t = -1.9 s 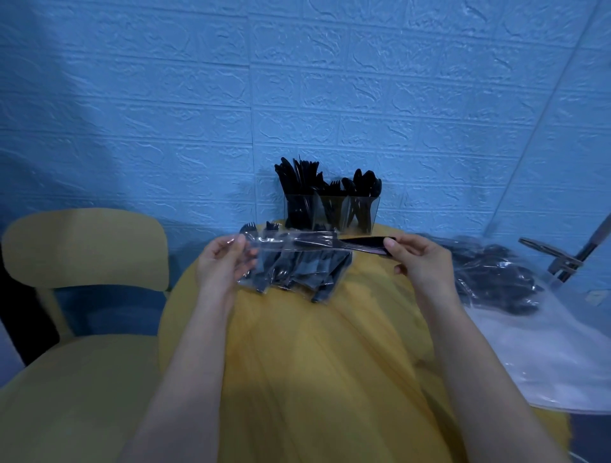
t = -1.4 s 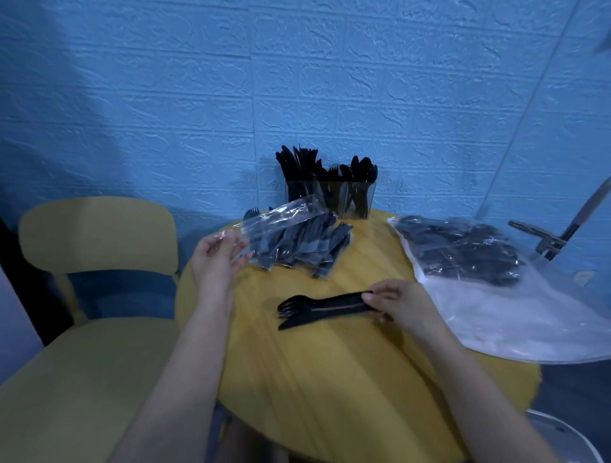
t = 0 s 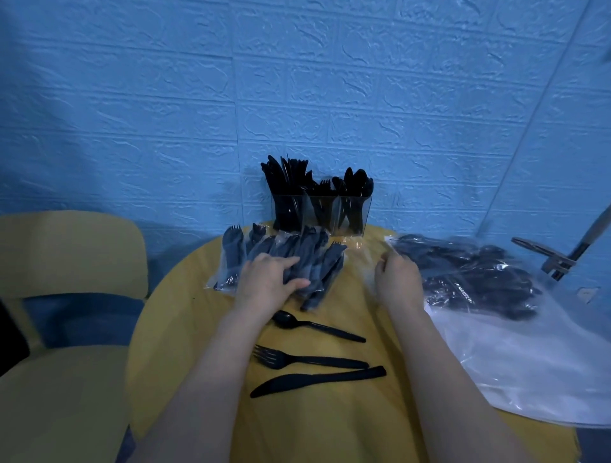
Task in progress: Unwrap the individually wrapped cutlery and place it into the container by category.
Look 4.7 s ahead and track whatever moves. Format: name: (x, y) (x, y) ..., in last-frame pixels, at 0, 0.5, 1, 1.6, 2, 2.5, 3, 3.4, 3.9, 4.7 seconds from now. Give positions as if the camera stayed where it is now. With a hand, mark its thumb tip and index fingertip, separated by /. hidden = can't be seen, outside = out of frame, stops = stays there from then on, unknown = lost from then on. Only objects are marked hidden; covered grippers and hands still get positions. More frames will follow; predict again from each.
clear plastic wrapper: (368, 260) (371, 277) stops
clear plastic wrapper: hidden (300, 245) (335, 217) (298, 239) (308, 283) (304, 279) (305, 281) (300, 276) (303, 273) (299, 246)
black plastic cutlery set: hidden (300, 246) (335, 219) (298, 238) (308, 282) (304, 278) (305, 279) (298, 276) (302, 273) (311, 246)
left hand: (308, 276)/(297, 248) (285, 238)/(285, 234) (305, 243)/(306, 236) (253, 222)/(223, 214) (314, 267)/(319, 264) (312, 260)/(321, 253) (313, 263)/(320, 258) (301, 256)/(305, 249) (306, 256)/(305, 244) (259, 245)/(258, 242)
right hand: (386, 261)/(385, 263) (327, 247)/(315, 258) (337, 247)/(323, 248) (346, 242)/(341, 244) (327, 255)/(329, 241) (320, 258)/(320, 250) (337, 246)/(330, 246) (344, 232)/(342, 227) (327, 254)/(329, 256) (342, 252)/(340, 246)

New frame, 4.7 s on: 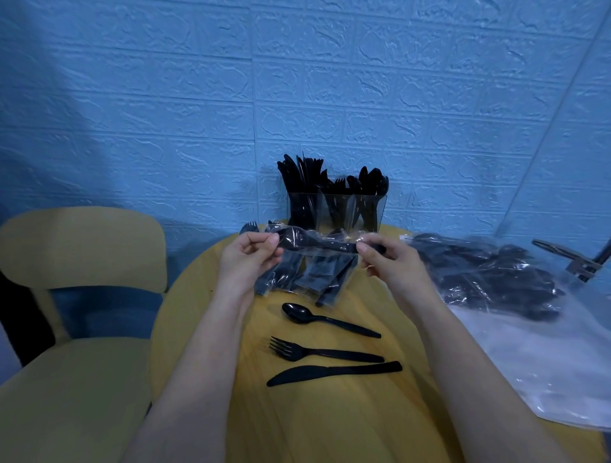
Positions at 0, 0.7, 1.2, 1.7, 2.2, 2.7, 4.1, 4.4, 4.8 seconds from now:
clear plastic wrapper: (315, 241) (264, 215) (302, 210) (365, 217) (396, 257) (395, 265) hidden hidden hidden
black plastic cutlery set: (327, 242) (379, 225) (323, 330) (340, 334) stops
clear plastic wrapper: hidden hidden hidden hidden (319, 270) (327, 273) (334, 266) (316, 291) (317, 305)
black plastic cutlery set: hidden hidden hidden hidden (319, 270) (327, 273) (334, 266) (314, 293) (317, 305)
left hand: (276, 239)/(275, 237) (210, 239)/(210, 242) (266, 234)/(263, 236) (337, 261)/(332, 261) (328, 278)/(317, 250) (329, 276)/(327, 255) (340, 263)/(339, 256) (339, 256)/(343, 246) (341, 255)/(346, 257)
right hand: (358, 247)/(356, 242) (414, 231)/(413, 228) (348, 328)/(350, 321) (340, 257)/(341, 252) (418, 278)/(417, 282) (339, 261)/(340, 271) (349, 260)/(359, 234) (345, 258)/(349, 227) (349, 252)/(346, 241)

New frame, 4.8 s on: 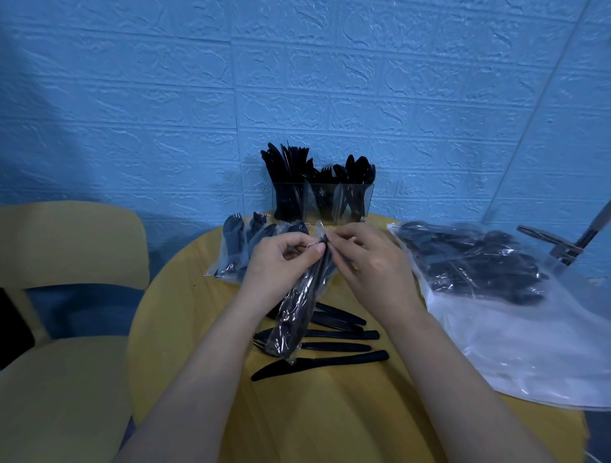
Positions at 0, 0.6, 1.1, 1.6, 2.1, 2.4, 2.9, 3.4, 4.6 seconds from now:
clear plastic wrapper: (301, 296) (305, 289) (296, 289) (302, 275) (320, 233) (319, 233) (318, 234) (309, 238) (328, 226)
black plastic cutlery set: (301, 296) (303, 291) (296, 289) (302, 276) (320, 234) (319, 234) (322, 236) (319, 241) (330, 332)
left hand: (325, 245)/(329, 246) (327, 249)/(332, 243) (317, 251)/(320, 244) (318, 253)/(318, 242) (273, 231)/(279, 222) (274, 236)/(282, 222) (272, 234)/(285, 224) (262, 226)/(264, 223) (313, 241)/(308, 238)
right hand: (333, 241)/(330, 230) (358, 229)/(353, 226) (338, 235)/(333, 229) (335, 253)/(338, 248) (368, 234)/(378, 229) (371, 232)/(371, 221) (375, 232)/(373, 225) (361, 247)/(358, 238) (330, 251)/(329, 252)

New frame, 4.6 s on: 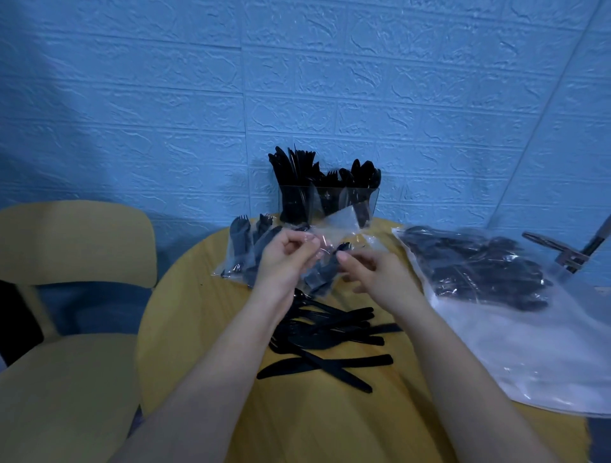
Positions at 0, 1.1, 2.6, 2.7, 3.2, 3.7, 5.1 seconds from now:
clear plastic wrapper: (334, 229) (379, 254) (378, 269) (378, 269) hidden hidden hidden
clear plastic wrapper: hidden (313, 249) (305, 290) (308, 286) (299, 282) (322, 239) (301, 196)
black plastic cutlery set: hidden (316, 249) (302, 289) (304, 287) (298, 285) (327, 240) (310, 322)
left hand: (318, 243)/(314, 240) (297, 247)/(299, 234) (327, 261)/(332, 247) (323, 263)/(331, 247) (320, 266)/(325, 255) (278, 239)/(281, 229) (274, 238)/(271, 234)
right hand: (335, 253)/(334, 255) (380, 244)/(379, 236) (375, 226)/(371, 226) (376, 229)/(373, 229) (337, 253)/(340, 247) (374, 243)/(378, 235) (348, 308)/(353, 305)

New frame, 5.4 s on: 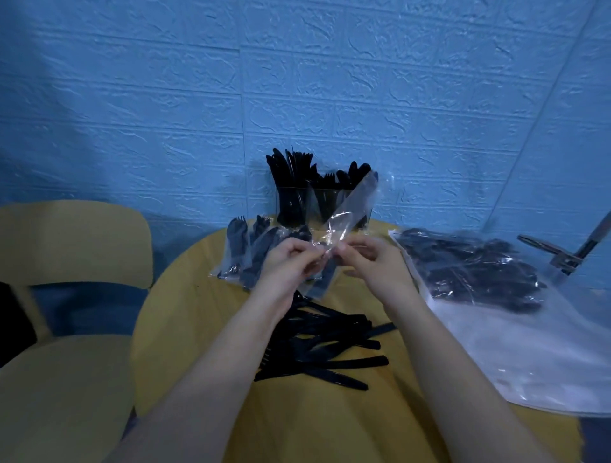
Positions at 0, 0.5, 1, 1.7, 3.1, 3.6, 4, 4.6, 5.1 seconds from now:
clear plastic wrapper: (348, 214) (380, 253) (390, 249) hidden hidden hidden hidden hidden hidden
clear plastic wrapper: hidden (302, 252) (325, 243) (322, 268) (309, 267) (319, 251) (320, 244) (314, 241) (306, 243)
black plastic cutlery set: hidden (301, 252) (321, 244) (319, 269) (309, 266) (320, 250) (327, 245) (325, 242) (331, 245)
left hand: (323, 250)/(319, 250) (313, 276)/(307, 257) (322, 235)/(326, 221) (327, 259)/(328, 253) (317, 264)/(317, 253) (285, 229)/(285, 227) (272, 249)/(272, 239) (266, 244)/(264, 240) (251, 237)/(250, 233)
right hand: (336, 243)/(335, 245) (404, 269)/(399, 271) (334, 225)/(319, 240) (348, 240)/(355, 224) (334, 251)/(335, 241) (361, 244)/(360, 240) (367, 245)/(367, 242) (370, 242)/(371, 239) (367, 247)/(364, 242)

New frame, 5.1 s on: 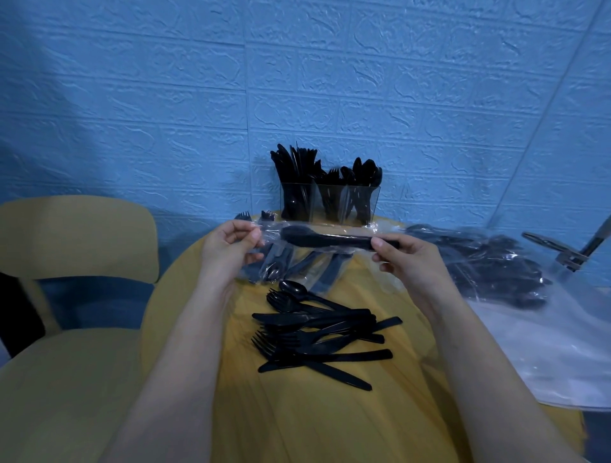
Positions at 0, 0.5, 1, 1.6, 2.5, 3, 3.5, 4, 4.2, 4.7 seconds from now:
clear plastic wrapper: (313, 236) (263, 186) (311, 200) (362, 195) (382, 245) (383, 239) stops
black plastic cutlery set: (336, 240) (335, 259) (315, 307) (321, 305) stops
wrapped black cutlery packet: hidden (331, 269) (331, 269) (331, 269) (329, 226) (346, 231) (301, 234) (338, 271) (341, 277) (347, 272)
left hand: (257, 232)/(255, 228) (226, 222)/(218, 219) (281, 238)/(277, 230) (334, 253)/(330, 251) (318, 250)/(318, 237) (314, 241)/(307, 204) (279, 222)/(267, 208) (311, 224)/(303, 206) (302, 229)/(303, 227) (293, 222)/(299, 221)
right hand: (372, 242)/(369, 237) (372, 256)/(369, 253) (347, 308)/(350, 304) (356, 235)/(346, 238) (378, 245)/(385, 238) (385, 221)/(381, 219) (323, 261)/(326, 250) (325, 257)/(322, 248) (326, 262)/(322, 257) (337, 265)/(334, 257)

